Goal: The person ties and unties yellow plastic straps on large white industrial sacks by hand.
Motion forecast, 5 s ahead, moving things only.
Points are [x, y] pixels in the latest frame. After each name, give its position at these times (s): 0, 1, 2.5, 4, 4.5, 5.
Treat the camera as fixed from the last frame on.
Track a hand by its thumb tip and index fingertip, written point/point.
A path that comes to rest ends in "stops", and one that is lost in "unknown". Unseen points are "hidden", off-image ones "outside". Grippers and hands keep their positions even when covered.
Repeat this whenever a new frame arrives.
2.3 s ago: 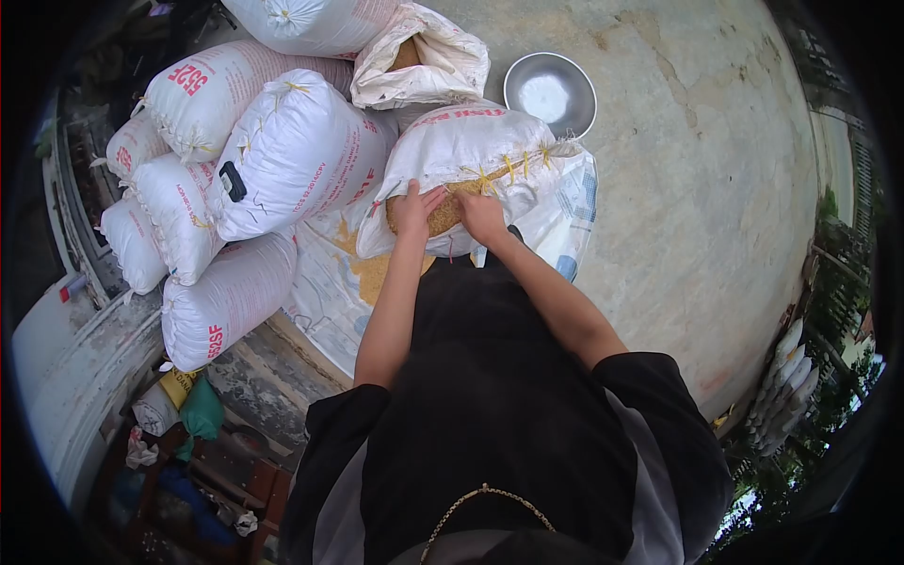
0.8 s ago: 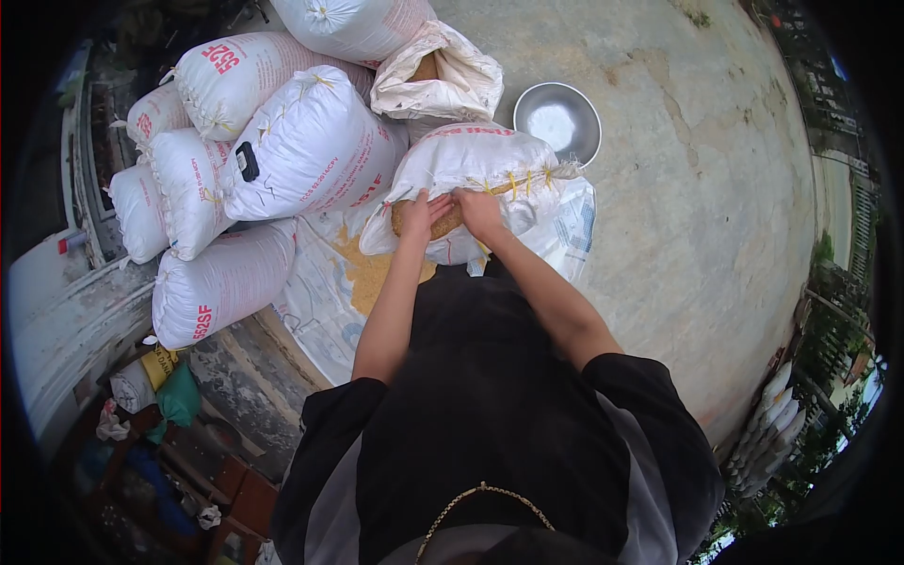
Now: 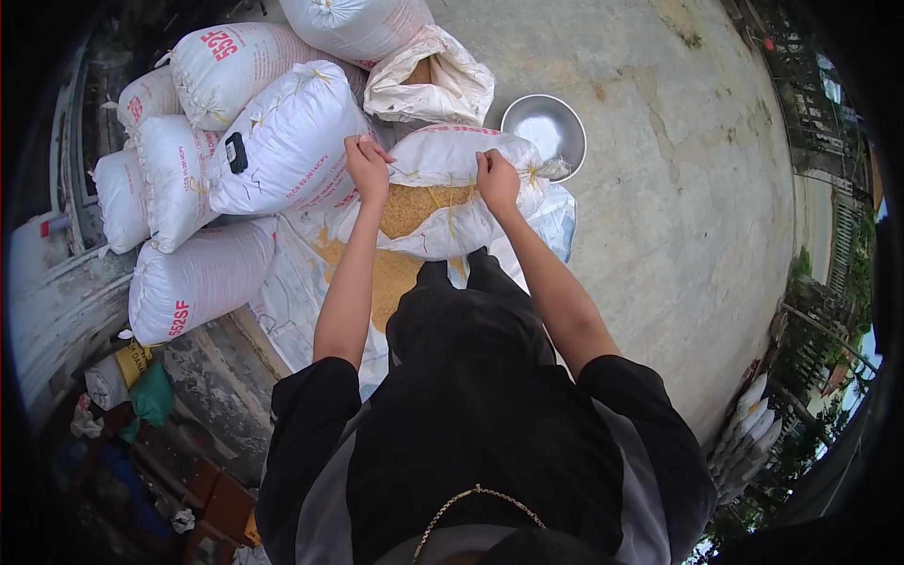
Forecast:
white grain sack with red lettering and yellow stitches: [445, 191] [453, 196] [438, 212] [453, 202] stops
yellow plastic strap: [455, 202] [465, 205] [448, 222] [457, 230] stops
left hand: [369, 137]/[370, 143] [402, 155]/[411, 167] [407, 192]/[413, 192] [425, 244]/[419, 239] [424, 249]/[426, 245] [427, 250]/[431, 244]
right hand: [479, 155]/[484, 164] [464, 205]/[466, 205] [438, 249]/[416, 187] [469, 258]/[468, 260] [476, 261]/[475, 265] [487, 260]/[485, 264]

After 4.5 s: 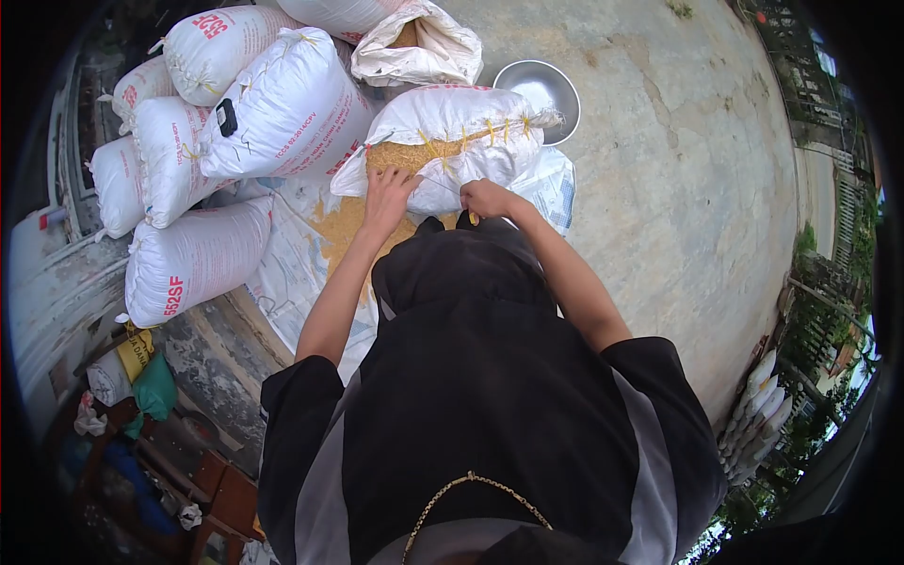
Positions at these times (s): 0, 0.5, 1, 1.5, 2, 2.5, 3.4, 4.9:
yellow plastic strap: [449, 172] [452, 171] [449, 171] [446, 177] [446, 174] [432, 173] [418, 166] [418, 166]
thin metal needle: hidden [447, 186] hidden hidden hidden hidden [407, 165] [402, 165]
left hand: [412, 189]/[414, 185] [416, 192]/[420, 186] [320, 171]/[300, 175] [416, 183]/[410, 178] [412, 177]/[404, 174] [417, 178]/[411, 179] [400, 142]/[403, 149] [378, 137]/[387, 147]
right hand: [468, 201]/[467, 206] [479, 198]/[477, 204] [465, 208]/[470, 217] [459, 217]/[466, 224] [457, 211]/[464, 213] [434, 209]/[436, 216] [406, 166]/[411, 166] [403, 165]/[407, 167]

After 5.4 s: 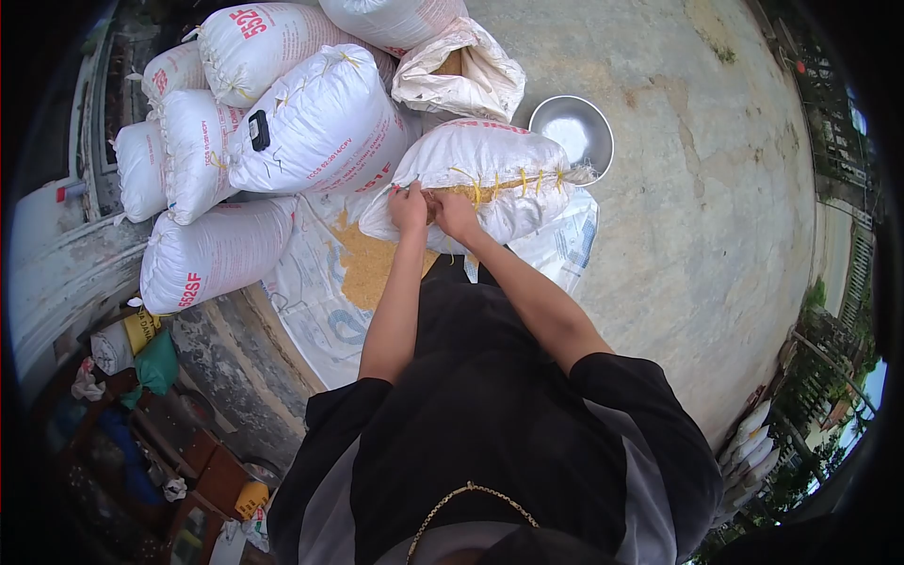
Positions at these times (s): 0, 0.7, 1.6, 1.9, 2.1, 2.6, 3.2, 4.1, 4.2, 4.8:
thin metal needle: [431, 203] [418, 173] [430, 126] [437, 125] [453, 132] [460, 159] [472, 169] [452, 146] [451, 142] [434, 147]
left hand: [415, 181]/[422, 194] [416, 179]/[421, 181] [423, 185]/[431, 195] [426, 200]/[427, 211] [428, 204]/[434, 214] [431, 182]/[426, 178] [439, 184]/[436, 177] [439, 184]/[436, 181] [442, 183]/[439, 180] [431, 176]/[426, 181]
right hand: [434, 204]/[430, 199] [424, 162]/[437, 165] [426, 117]/[434, 123] [434, 116]/[440, 123] [452, 118]/[455, 128] [487, 127]/[478, 137] [506, 144]/[495, 149] [471, 108]/[467, 120] [467, 101]/[465, 112] [444, 109]/[443, 117]

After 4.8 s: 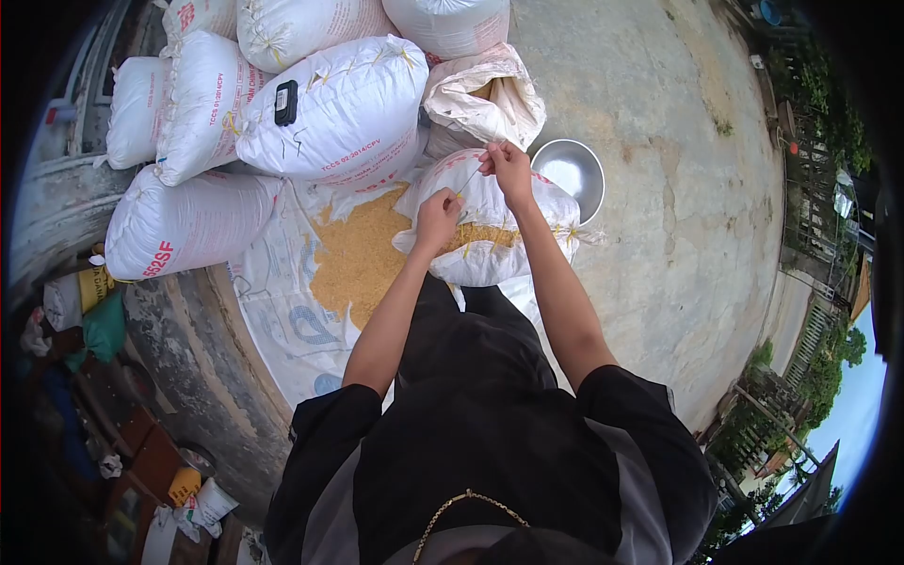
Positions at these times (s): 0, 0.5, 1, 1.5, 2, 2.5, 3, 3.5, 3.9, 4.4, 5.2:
white grain sack with red lettering and yellow stitches: [489, 220] [489, 220] [489, 220] [489, 220] [489, 220] [489, 220] [489, 220] [477, 219] [475, 218] stops
thin metal needle: [473, 175] [482, 185] [483, 195] [452, 179] [405, 118] [394, 99] hidden hidden hidden hidden hidden
left hand: [461, 202]/[454, 205] [465, 200]/[462, 204] [465, 210]/[461, 210] [449, 196]/[453, 200] [437, 200]/[440, 205] [432, 205]/[435, 209] [437, 187]/[437, 187] [457, 197]/[454, 200] [541, 227]/[532, 220] [528, 224]/[524, 220] [536, 218]/[527, 218]
right hand: [495, 141]/[489, 148] [519, 156]/[507, 164] [524, 164]/[511, 171] [456, 153]/[458, 156] [403, 111]/[412, 110] [397, 100]/[401, 110] [492, 118]/[496, 117] [542, 225]/[544, 232] [560, 228]/[554, 233] [551, 229]/[548, 231] [541, 243]/[538, 244]

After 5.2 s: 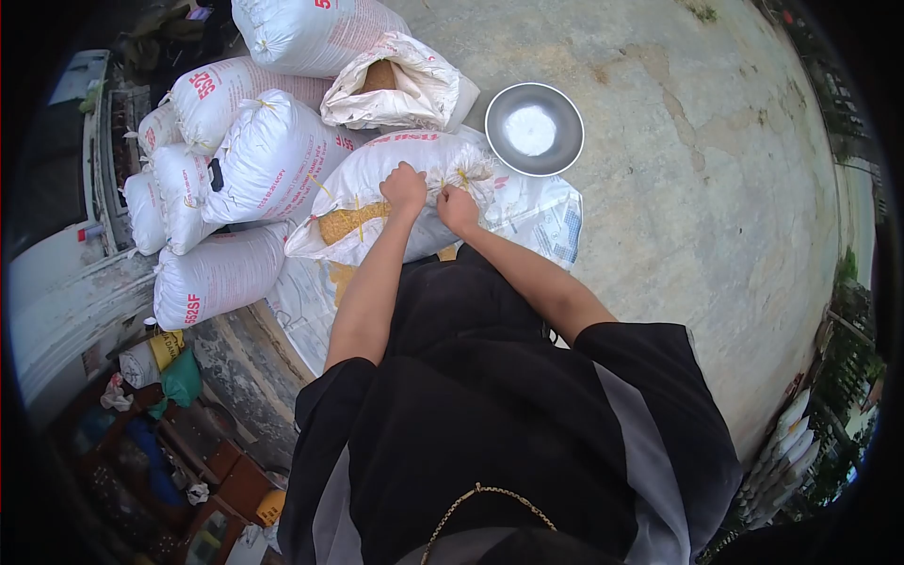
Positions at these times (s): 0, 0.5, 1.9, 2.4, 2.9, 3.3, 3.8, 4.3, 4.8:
left hand: [418, 173]/[411, 177] [413, 193]/[411, 193] [407, 193]/[406, 195] [419, 217]/[418, 216] [416, 228]/[414, 229] [424, 227]/[421, 226] [408, 198]/[403, 199] [402, 197]/[396, 198] [402, 203]/[389, 204]
right hand: [441, 196]/[443, 198] [437, 177]/[444, 180] [439, 185]/[443, 190] [441, 186]/[446, 191] [439, 194]/[443, 199] [425, 199]/[430, 208] [426, 206]/[429, 206] [425, 211]/[429, 214] [425, 215]/[428, 217]

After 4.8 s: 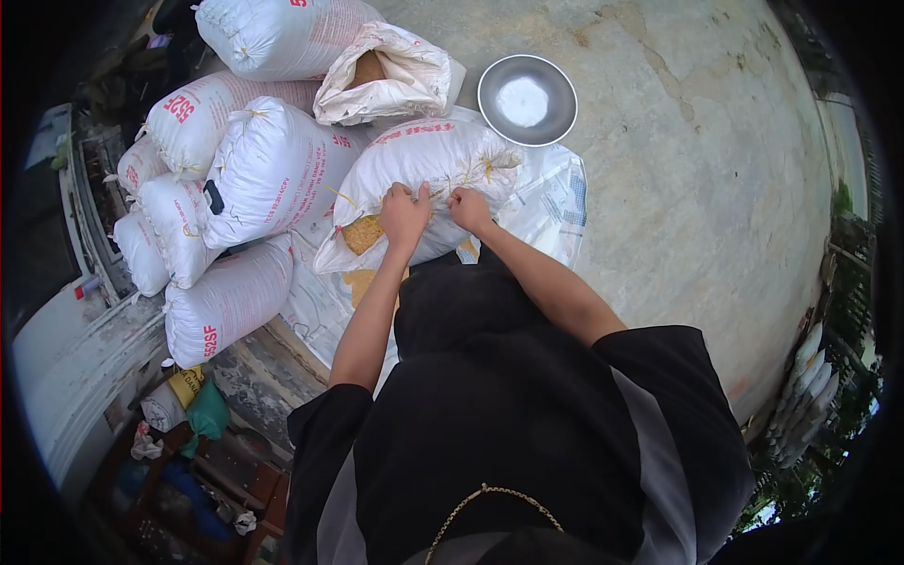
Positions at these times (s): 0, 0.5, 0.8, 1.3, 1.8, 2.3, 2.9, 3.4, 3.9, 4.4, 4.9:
left hand: [429, 192]/[414, 194] [424, 195]/[421, 198] [428, 215]/[424, 215] [423, 231]/[420, 228] [432, 238]/[429, 238] [427, 235]/[425, 234] [413, 188]/[403, 189] [379, 217]/[365, 211] [404, 185]/[399, 180] [366, 197]/[367, 194] [371, 186]/[370, 188]
right hand: [449, 200]/[452, 202] [444, 196]/[449, 197] [443, 186]/[445, 195] [447, 191]/[449, 195] [447, 181]/[452, 187] [421, 191]/[424, 200] [425, 195]/[429, 199] [423, 194]/[427, 198] [427, 196]/[430, 205] [425, 191]/[433, 196] [428, 189]/[434, 194]

